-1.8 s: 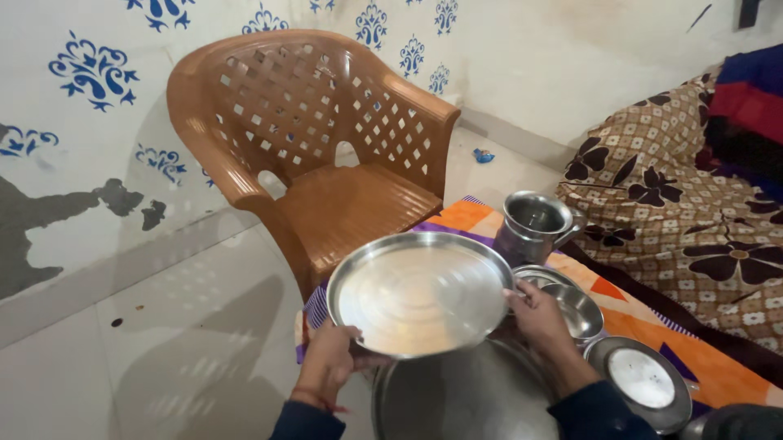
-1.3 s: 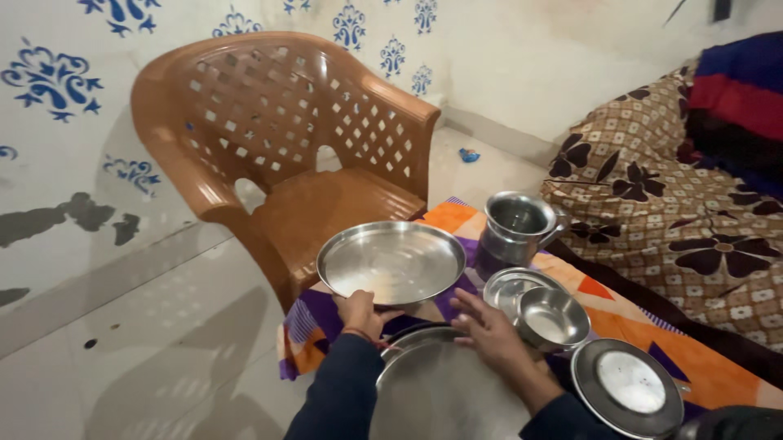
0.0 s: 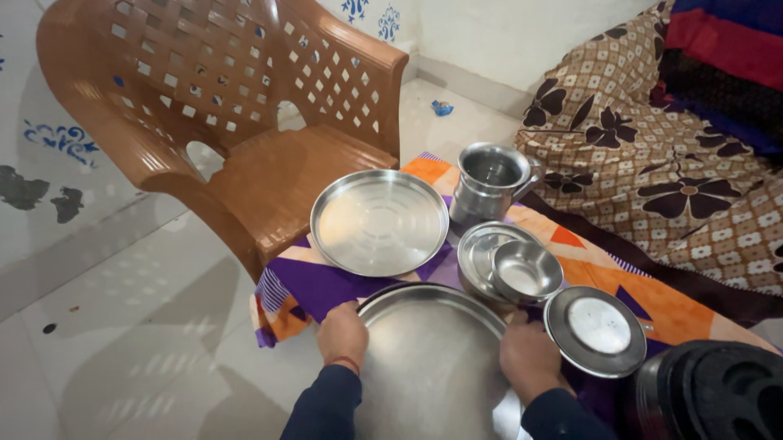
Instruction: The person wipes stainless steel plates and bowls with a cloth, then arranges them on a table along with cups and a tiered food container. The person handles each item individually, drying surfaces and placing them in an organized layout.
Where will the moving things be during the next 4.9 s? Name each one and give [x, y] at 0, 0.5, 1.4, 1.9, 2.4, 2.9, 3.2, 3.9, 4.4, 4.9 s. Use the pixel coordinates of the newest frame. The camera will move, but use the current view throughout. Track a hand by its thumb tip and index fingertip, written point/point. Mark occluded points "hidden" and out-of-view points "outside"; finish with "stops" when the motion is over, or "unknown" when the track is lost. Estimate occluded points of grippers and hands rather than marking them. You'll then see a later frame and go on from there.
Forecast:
round steel plate: [431, 370] [440, 372] [624, 223] [690, 226] [667, 245] [630, 268] [624, 279] [649, 273] [715, 283] [715, 283]
steel dish covered with an inverted saucer: [596, 330] [596, 330] [596, 330] [596, 330] [590, 342] [579, 352] [575, 361] [578, 355] [578, 356] [606, 360]
left hand: [351, 313]/[358, 303] [344, 326]/[350, 317] [452, 208]/[479, 224] [535, 318]/[541, 326] [555, 345]/[544, 318] [539, 347]/[538, 338] [534, 346]/[524, 347] [542, 347]/[528, 342] [524, 346]/[514, 338] [478, 326]/[477, 313]
right hand: [515, 332]/[522, 322] [517, 336]/[523, 341] [725, 242]/[704, 253] [722, 262]/[706, 268] [692, 278]/[684, 275] [659, 305]/[660, 303] [651, 328]/[659, 327] [665, 307]/[663, 305] [670, 311]/[664, 294] [584, 359]/[580, 323]

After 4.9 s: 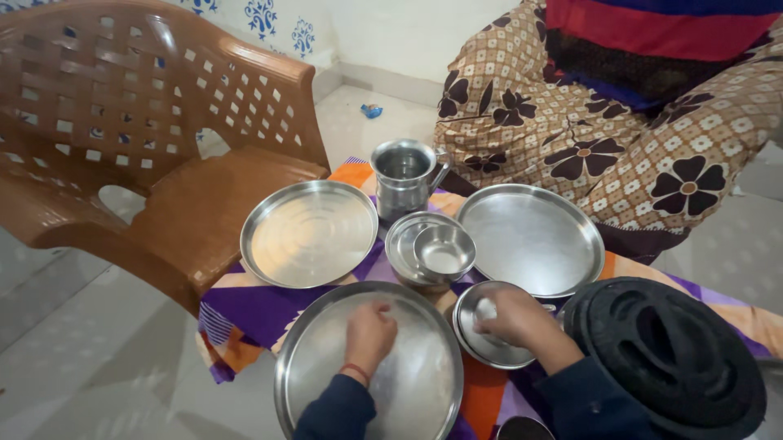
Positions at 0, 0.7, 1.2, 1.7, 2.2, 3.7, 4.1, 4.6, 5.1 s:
steel dish covered with an inverted saucer: [494, 324] [497, 324] [487, 335] [483, 323] [483, 298] [357, 242] [373, 241] [352, 235] [402, 232]
small steel bowl: [444, 251] [444, 251] [441, 256] [462, 255] [507, 213] [455, 321] stops
left hand: [387, 314]/[388, 303] [466, 339]/[470, 338] [468, 365]/[450, 352] [454, 320]/[451, 325] [444, 306]/[447, 310] [337, 270]/[337, 279] [353, 267]/[351, 276] [330, 262]/[332, 271] [377, 256]/[375, 259]
right hand: [473, 326]/[470, 295] [512, 300]/[516, 294] [462, 258]/[480, 257] [485, 264]/[480, 258] [536, 223]/[522, 226] [434, 288]/[407, 261] [445, 264]/[464, 255] [444, 267]/[449, 270] [450, 250]/[444, 240]

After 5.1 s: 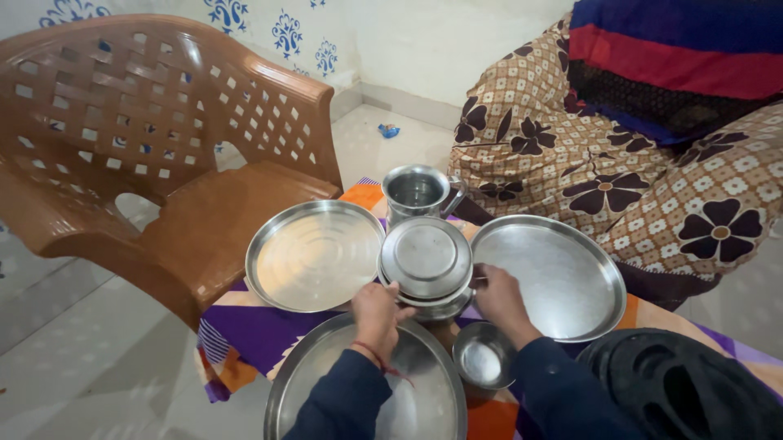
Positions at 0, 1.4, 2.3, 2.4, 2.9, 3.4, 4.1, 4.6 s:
steel dish covered with an inverted saucer: [426, 259] [433, 270] [453, 275] [452, 273] [436, 279] stops
small steel bowl: [485, 356] [485, 356] [490, 353] [486, 349] [503, 360] outside outside outside
steel tumbler: outside outside outside outside outside outside outside [422, 429]
left hand: [396, 282]/[394, 286] [406, 293]/[406, 296] [418, 299]/[426, 304] [417, 298]/[418, 302] [428, 352]/[427, 346] outside outside outside
right hand: [475, 279]/[468, 268] [474, 279]/[471, 272] [506, 313]/[513, 311] [514, 331]/[524, 324] [537, 357]/[540, 353] outside outside outside

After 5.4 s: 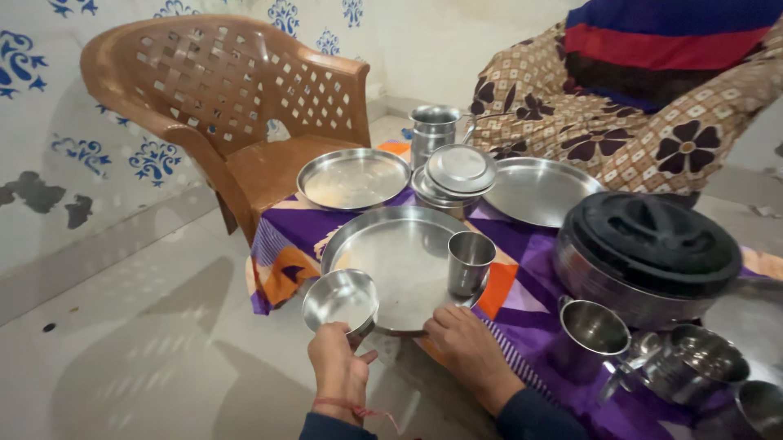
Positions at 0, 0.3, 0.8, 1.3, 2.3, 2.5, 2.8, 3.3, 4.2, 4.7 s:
large round steel plate: [404, 269] [430, 275] [465, 284] [466, 285] [459, 282] stops
small steel bowl: [340, 304] [362, 305] [386, 312] [405, 306] [473, 293] [469, 290] [464, 288] [704, 374] outside outside
small steel bowl: hidden hidden hidden hidden hidden hidden hidden [641, 381] outside outside
left hand: [344, 325]/[343, 322] [365, 327]/[365, 320] [388, 336]/[386, 324] [402, 322]/[405, 318] [461, 298]/[467, 295] [455, 304]/[455, 300] [439, 282]/[444, 283] [600, 299]/[674, 327] outside [766, 288]/[782, 320]
right hand: [422, 340]/[432, 333] [464, 365]/[453, 352] [492, 373]/[483, 364] [489, 374]/[481, 361] [505, 330]/[504, 300] [502, 336]/[485, 298] [485, 335]/[475, 327] outside/[698, 417] outside outside

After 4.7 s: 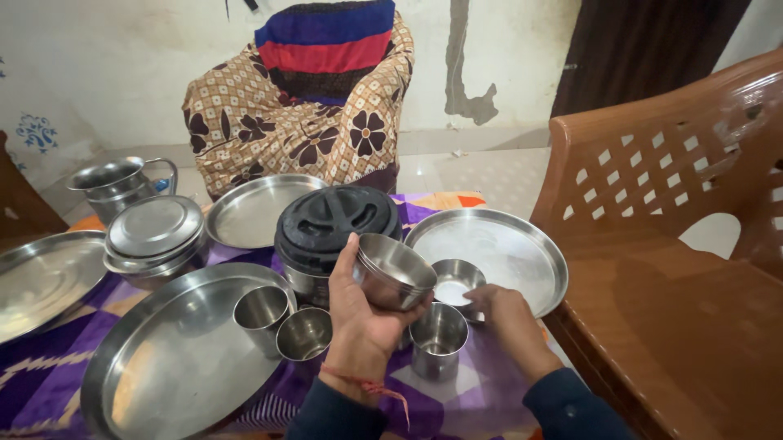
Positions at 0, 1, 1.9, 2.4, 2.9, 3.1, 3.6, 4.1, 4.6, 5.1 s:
small steel bowl: [456, 284] [449, 260] stops
small steel bowl: [395, 266] [268, 349] [237, 146] [290, 234] [263, 214] [256, 213] [233, 210] stops
small steel bowl: hidden hidden [189, 195] [151, 191] [136, 200] [121, 174] [41, 193] outside [22, 294] [15, 279]
small steel bowl: [391, 281] [250, 387] [171, 191] [138, 189] [119, 197] [117, 181] [34, 210] outside outside [123, 264]
left hand: [350, 237]/[386, 249] [198, 329]/[261, 321] [150, 188]/[194, 195] [113, 182]/[150, 190] [99, 189]/[137, 198] [100, 174]/[139, 177] [6, 197]/[55, 201] outside outside [125, 270]/[155, 270]
right hand: [482, 305]/[467, 294] [304, 399]/[283, 381] [257, 150]/[253, 144] [281, 244]/[286, 240] [257, 210]/[260, 212] [147, 160]/[141, 170] [75, 221]/[68, 213] [35, 271]/[29, 267] [59, 313]/[47, 305] [170, 260]/[175, 275]

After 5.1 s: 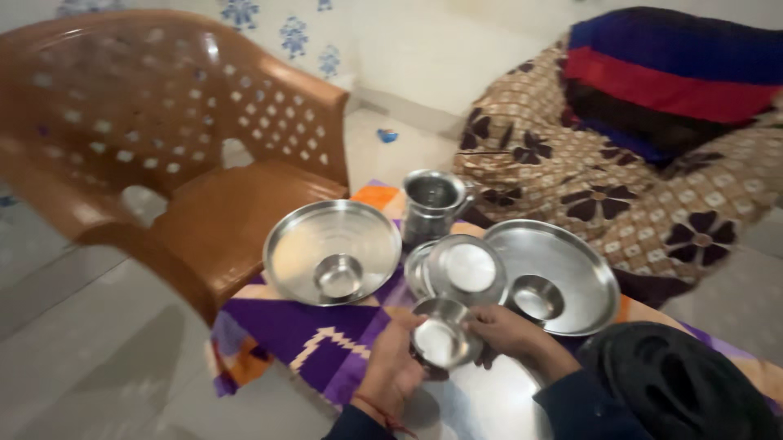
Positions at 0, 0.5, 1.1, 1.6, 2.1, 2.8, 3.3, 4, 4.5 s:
small steel bowl: [442, 332] [491, 366] [502, 361] [503, 351] [503, 351] [503, 351] [503, 351] [500, 364] [424, 370]
steel tumbler: outside outside outside outside [549, 388] [567, 407] outside [331, 346] [353, 343]
left hand: [423, 313]/[438, 316] [460, 346]/[465, 352] [470, 354]/[467, 346] [510, 361]/[518, 351] [577, 379]/[565, 358] outside/[546, 350] outside [361, 347]/[312, 312] [375, 347]/[343, 303]
right hand: [460, 322]/[452, 332] [504, 363]/[500, 367] [528, 373]/[529, 361] outside/[551, 426] [559, 386]/[560, 380] [603, 392]/[584, 372] outside [463, 389]/[486, 342] [433, 395]/[426, 387]

